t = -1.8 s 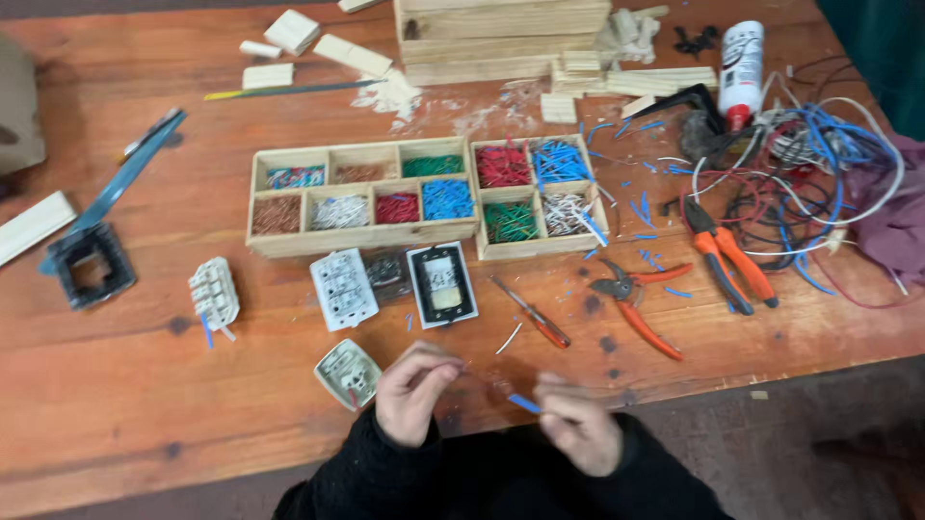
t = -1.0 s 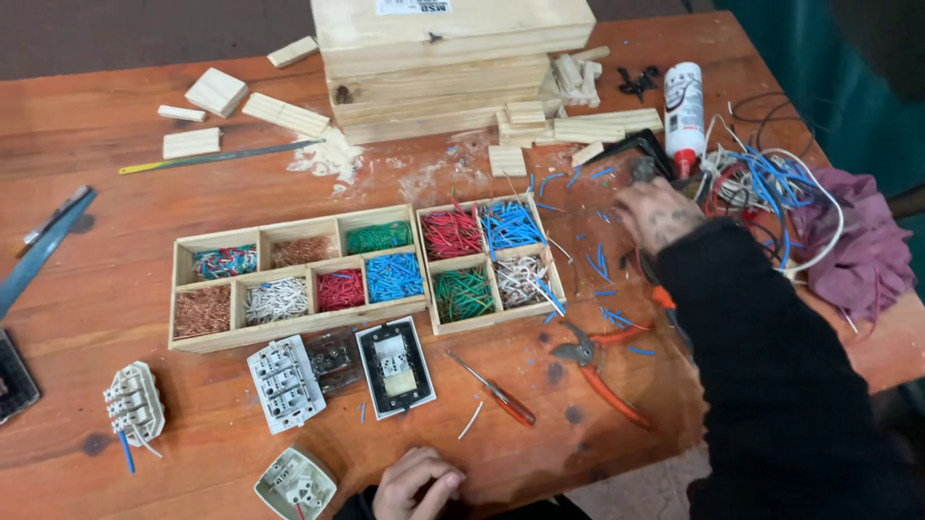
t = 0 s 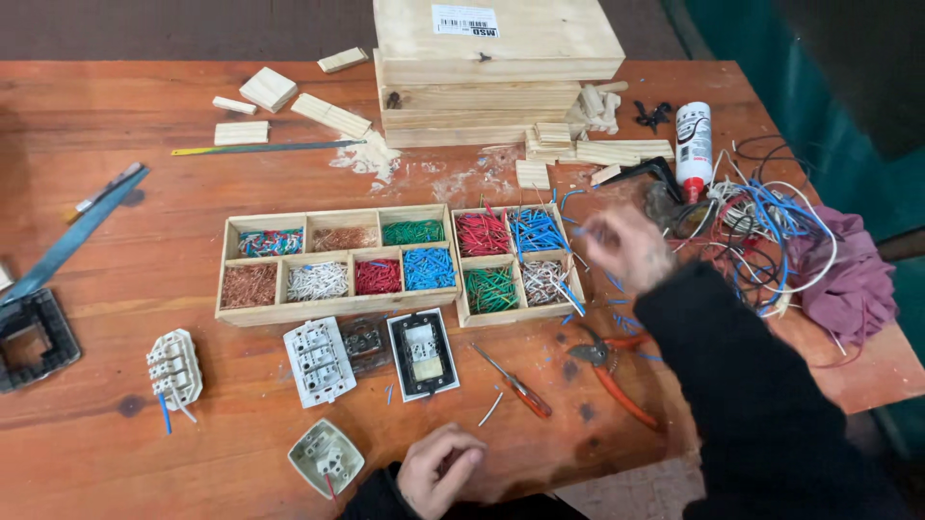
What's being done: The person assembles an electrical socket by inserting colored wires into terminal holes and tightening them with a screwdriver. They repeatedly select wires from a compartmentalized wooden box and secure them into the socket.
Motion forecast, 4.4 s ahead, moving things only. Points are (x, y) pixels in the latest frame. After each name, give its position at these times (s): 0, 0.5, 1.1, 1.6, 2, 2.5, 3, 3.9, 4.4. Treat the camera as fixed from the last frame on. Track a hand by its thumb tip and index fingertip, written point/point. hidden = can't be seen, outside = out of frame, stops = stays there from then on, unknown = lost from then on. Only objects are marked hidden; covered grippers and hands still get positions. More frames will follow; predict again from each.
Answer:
short blue wire: (577, 225) (491, 502) outside outside outside outside (396, 471) (338, 497) (337, 502)
left hand: (475, 452)/(482, 451) (472, 517)/(468, 501) outside outside outside outside (363, 509)/(290, 434) (367, 494)/(308, 438) (365, 495)/(309, 441)
right hand: (589, 240)/(586, 235) (488, 495)/(492, 487) outside outside outside outside (404, 469)/(393, 463) (346, 488)/(339, 488) (347, 494)/(339, 497)

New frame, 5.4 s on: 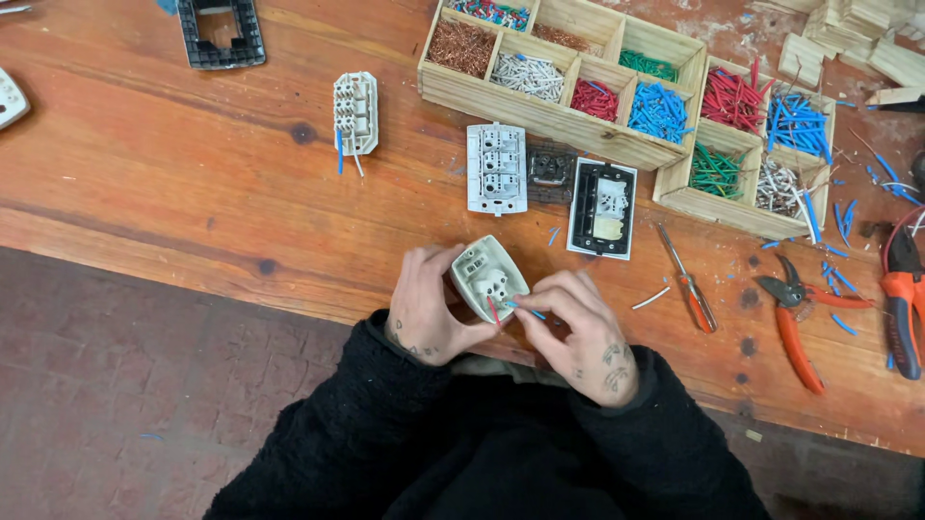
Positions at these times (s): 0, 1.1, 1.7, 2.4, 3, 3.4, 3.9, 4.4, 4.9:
white square socket with red wire: (488, 280) (483, 289) (497, 294) (491, 293) (487, 296) (484, 296) stops
short blue wire: (523, 308) (512, 309) (534, 329) (531, 331) (529, 336) (529, 332) (528, 326) (524, 329) (516, 319)
left hand: (504, 315)/(459, 248) (508, 319)/(455, 265) (514, 326)/(470, 262) (511, 325)/(458, 266) (512, 338)/(454, 270) (509, 329)/(448, 274) (507, 336)/(447, 284) (505, 335)/(442, 287) (509, 334)/(455, 291)
right hand: (516, 308)/(519, 301) (512, 312)/(511, 307) (524, 325)/(525, 319) (520, 323)/(525, 321) (519, 324)/(523, 325) (521, 323)/(522, 323) (517, 321)/(521, 317) (513, 328)/(515, 321) (508, 321)/(516, 312)

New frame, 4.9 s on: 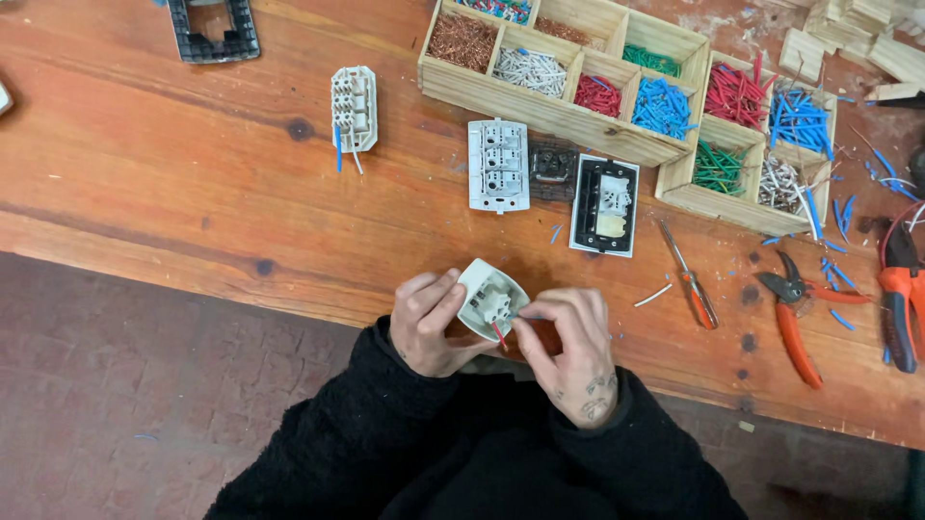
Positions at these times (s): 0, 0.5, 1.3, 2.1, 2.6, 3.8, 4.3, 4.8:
white square socket with red wire: (490, 300) (485, 296) (495, 307) (555, 323) (536, 304) (544, 295) stops
short blue wire: (522, 316) (528, 317) (535, 340) (579, 368) (559, 344) (561, 335) (567, 328) (568, 331)
left hand: (514, 331)/(460, 289) (511, 323)/(456, 281) (525, 346)/(466, 272) (562, 372)/(532, 275) (546, 351)/(524, 261) (538, 339)/(532, 257) (552, 332)/(525, 252) (547, 330)/(526, 253)
right hand: (513, 319)/(522, 309) (509, 317)/(516, 312) (528, 345)/(534, 324) (579, 356)/(590, 321) (588, 340)/(588, 321) (885, 295)/(899, 285) (792, 299)/(786, 292) (712, 170)/(720, 152)

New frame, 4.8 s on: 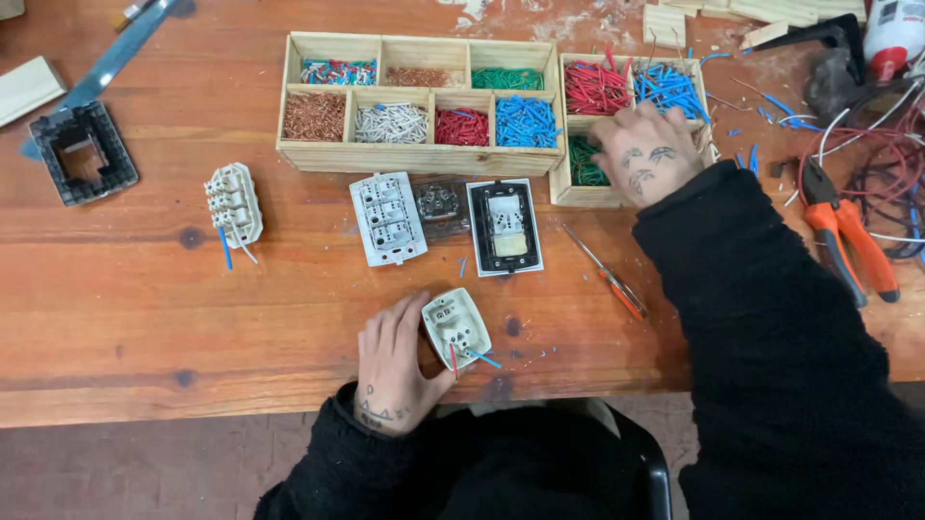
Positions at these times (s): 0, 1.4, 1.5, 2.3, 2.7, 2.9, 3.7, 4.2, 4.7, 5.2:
white square socket with red wire: (455, 328) (407, 329) (413, 327) (417, 326) (419, 324) (419, 327) (425, 333) (418, 333) (415, 331) (429, 341)
short blue wire: (486, 360) (437, 367) (438, 365) (442, 367) (451, 358) (453, 360) (460, 366) (455, 369) (454, 363) (460, 378)
short green wire: hidden (506, 313) (473, 320) (435, 336) (430, 330) (433, 337) (448, 357) (439, 367) (438, 362) (446, 357)
orange-handled screwdriver: (610, 277) (610, 277) (610, 277) (610, 277) (610, 277) (610, 277) (610, 277) (605, 281) (502, 445) (492, 404)
left hand: (468, 363)/(423, 295) (436, 375)/(376, 289) (437, 376)/(382, 287) (438, 376)/(392, 287) (452, 369)/(395, 289) (454, 372)/(396, 292) (454, 371)/(401, 293) (441, 377)/(395, 300) (440, 369)/(392, 298) (451, 380)/(398, 291)
right hand: (599, 163)/(600, 144) (497, 313)/(493, 310) (459, 328)/(462, 317) (433, 335)/(424, 332) (438, 334)/(443, 331) (435, 342)/(443, 340) (450, 346)/(448, 326) (615, 301)/(615, 274) (461, 412)/(471, 380) (459, 366)/(457, 357)

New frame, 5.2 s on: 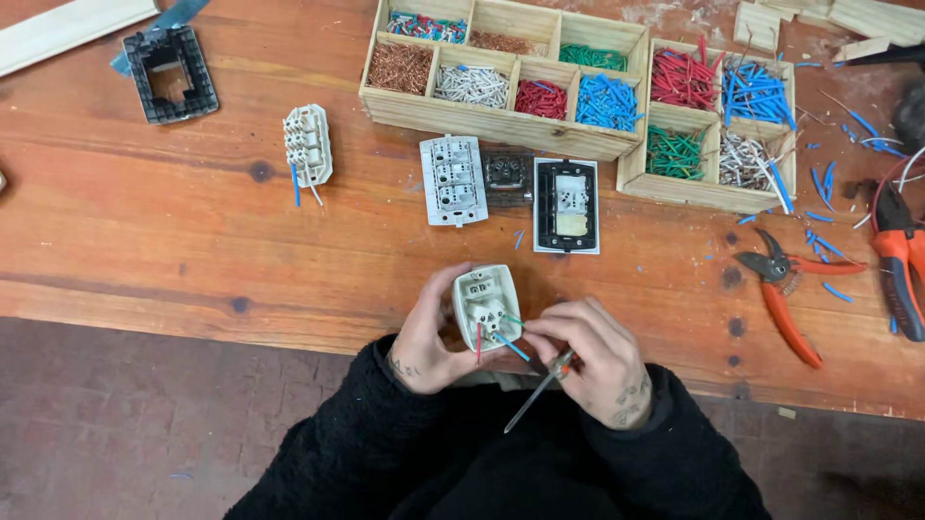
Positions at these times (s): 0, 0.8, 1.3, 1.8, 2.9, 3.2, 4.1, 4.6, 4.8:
white square socket with red wire: (487, 308) (484, 308) (465, 299) (460, 301) (468, 313) (469, 315) (464, 304) stops
short blue wire: (513, 348) (514, 347) (502, 330) (496, 333) (500, 346) (502, 348) (503, 335) (496, 324) (504, 324)
short green wire: (515, 322) (524, 326) (506, 307) (502, 312) (498, 337) (491, 350) (486, 335) (479, 325) (488, 326)
orange-handled screwdriver: (554, 374) (625, 300) (590, 241) (575, 265) (538, 321) (525, 322) (534, 287) (529, 260) (545, 264)
left hand: (504, 349)/(462, 255) (508, 350)/(469, 263) (492, 333)/(449, 261) (491, 331)/(442, 255) (496, 345)/(459, 274) (493, 346)/(459, 278) (494, 341)/(449, 264) (492, 332)/(439, 259) (496, 328)/(447, 259)
right hand: (526, 333)/(525, 323) (637, 325)/(645, 280) (609, 242)/(613, 216) (571, 285)/(558, 249) (570, 334)/(535, 322) (550, 348)/(535, 323) (527, 298)/(563, 273) (535, 276)/(542, 240) (530, 279)/(576, 266)

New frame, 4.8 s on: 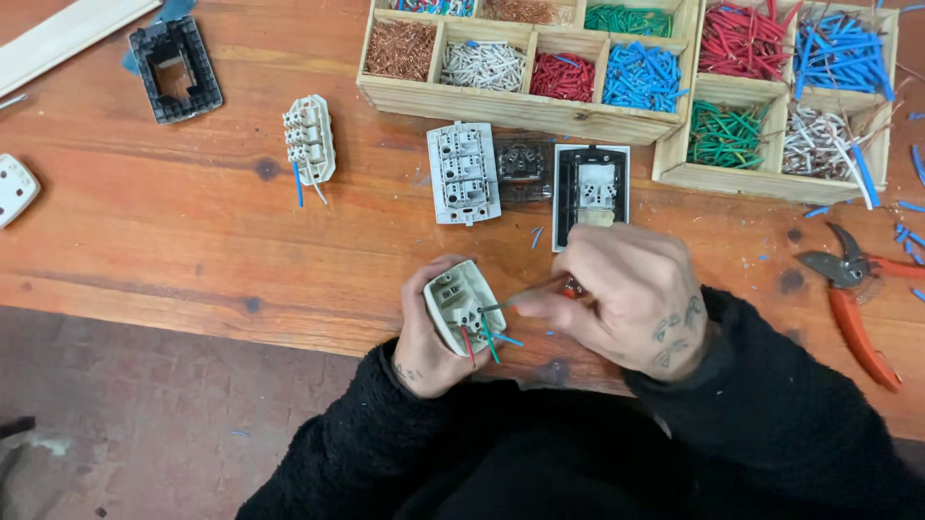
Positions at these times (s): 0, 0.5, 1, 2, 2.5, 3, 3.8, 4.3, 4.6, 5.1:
orange-handled screwdriver: (536, 295) (526, 288) (525, 279) (535, 292) (527, 277) (532, 273) (532, 273) (539, 288) (528, 282) (544, 286)
right hand: (520, 310)/(579, 290) (539, 305)/(541, 262) (586, 282)/(537, 250) (550, 295)/(584, 280) (559, 276)/(550, 237) (584, 288)/(555, 248) (583, 279)/(557, 239) (558, 307)/(606, 282) (589, 284)/(545, 264) (561, 301)/(551, 243)

